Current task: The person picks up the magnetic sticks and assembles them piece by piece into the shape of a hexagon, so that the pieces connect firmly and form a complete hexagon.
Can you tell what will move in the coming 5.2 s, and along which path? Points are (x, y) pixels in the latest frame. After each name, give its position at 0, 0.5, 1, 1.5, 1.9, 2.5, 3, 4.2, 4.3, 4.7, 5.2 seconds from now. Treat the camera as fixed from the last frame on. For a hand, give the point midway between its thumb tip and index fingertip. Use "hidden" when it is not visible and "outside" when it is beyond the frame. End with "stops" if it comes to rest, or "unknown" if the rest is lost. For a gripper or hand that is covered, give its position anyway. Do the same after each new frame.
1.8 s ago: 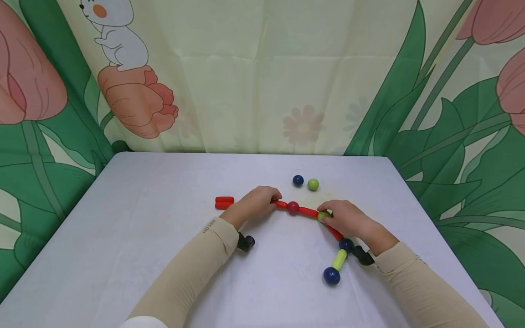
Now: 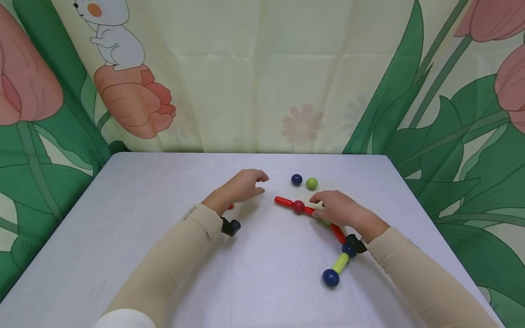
chain of magnetic sticks and balls: (327, 221) (333, 226) (337, 230) (340, 230) stops
red magnetic stick: (284, 201) (284, 202) (287, 209) (291, 211) stops
blue magnetic ball: (296, 179) (296, 179) (296, 179) (296, 179) (295, 182) (307, 194) (303, 195) (275, 202) (275, 203) (278, 206) (279, 208)
left hand: (268, 187) (287, 178) (293, 177) (300, 178) (299, 181) (307, 192) (306, 196) (280, 207) (281, 208) (284, 211) (284, 211)
right hand: (314, 211) (300, 210) (301, 213) (306, 212) stops

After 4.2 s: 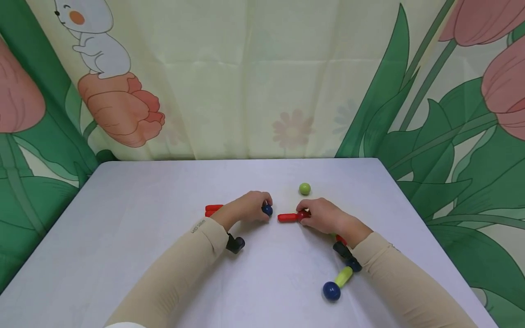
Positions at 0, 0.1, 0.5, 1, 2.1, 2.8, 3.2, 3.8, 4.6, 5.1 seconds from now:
chain of magnetic sticks and balls: (338, 238) (337, 238) (337, 238) (337, 237) (350, 245) stops
red magnetic stick: (288, 218) (288, 218) (288, 217) (288, 216) (305, 217) stops
blue magnetic ball: (267, 210) (268, 211) (271, 214) (273, 216) (289, 213) stops
green magnetic ball: (304, 189) (304, 189) (304, 189) (304, 189) (304, 189) (304, 189) (290, 189) (276, 198) (263, 208) (263, 210)
left hand: (273, 214) (274, 215) (278, 218) (278, 219) (290, 185) (311, 192) (296, 194) (281, 202) (269, 207) (238, 206)

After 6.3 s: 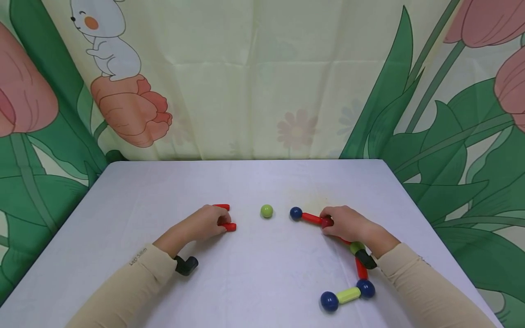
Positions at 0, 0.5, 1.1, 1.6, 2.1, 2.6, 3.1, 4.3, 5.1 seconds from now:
chain of magnetic sticks and balls: (356, 247) (356, 247) (356, 247) (356, 247) (357, 248) (356, 247) (354, 248) (351, 252) (346, 252)
red magnetic stick: (227, 226) (271, 210) (284, 206) (283, 211) (281, 211) (281, 211) (281, 211) (281, 207) (283, 206)
red magnetic stick: (221, 207) (221, 207) (221, 207) (221, 207) (221, 207) (220, 207) (228, 207) (251, 207) (258, 216)
left hand: (229, 230) (274, 214) (287, 207) (284, 212) (275, 206) (223, 207) (227, 211) (250, 208) (262, 217)

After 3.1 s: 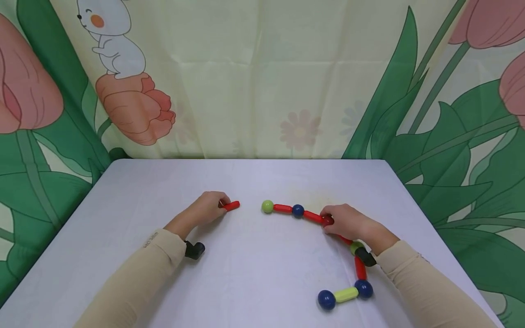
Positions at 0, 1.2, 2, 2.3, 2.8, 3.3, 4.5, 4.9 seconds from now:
chain of magnetic sticks and balls: (356, 248) (353, 252) (348, 252) (348, 274) (350, 252) (325, 226) (319, 205) (318, 205)
red magnetic stick: (313, 216) (313, 216) (313, 211) (313, 212) (313, 213) (289, 197) (279, 190) (275, 194)
blue magnetic ball: (298, 210) (299, 209) (299, 203) (300, 203) (299, 204) (275, 191) (264, 189) (260, 195)
green magnetic ball: (267, 207) (268, 204) (270, 208) (271, 209) (270, 210) (249, 202) (254, 209) hidden
red magnetic stick: (283, 209) (284, 206) (285, 206) (286, 206) (285, 207) (262, 197) (260, 197) (258, 202)
red magnetic stick: (231, 206) (254, 205) (261, 214) (262, 216) (261, 217) (243, 210) (257, 227) (265, 233)
left hand: (229, 210) (253, 207) (264, 216) (266, 215) (265, 218) (243, 209) (259, 225) (266, 233)
right hand: (325, 228) (324, 227) (323, 226) (316, 257) (318, 299) (295, 265) (306, 242) (302, 241)

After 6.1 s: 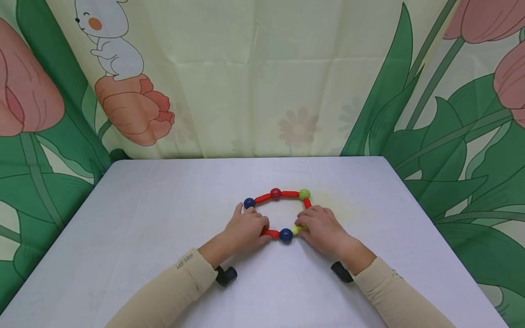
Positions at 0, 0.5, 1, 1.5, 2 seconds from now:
chain of magnetic sticks and balls: (304, 195) (267, 196) (267, 196) (258, 196) (258, 197)
red magnetic stick: (262, 199) (249, 228) (249, 235) (251, 237) (252, 238)
blue magnetic ball: (249, 203) (248, 226) (246, 251) (255, 255) (256, 256)
green magnetic ball: hidden (281, 268) (281, 267) (291, 260) (293, 257)
red magnetic stick: (256, 213) (260, 235) (263, 258) (273, 257) (275, 257)
red magnetic stick: (272, 234) (289, 250) (290, 250) (295, 242) (296, 240)
left hand: (271, 238) (286, 254) (259, 221) (256, 223) (255, 224)
right hand: (300, 232) (304, 218) (297, 231) (297, 228) (298, 225)

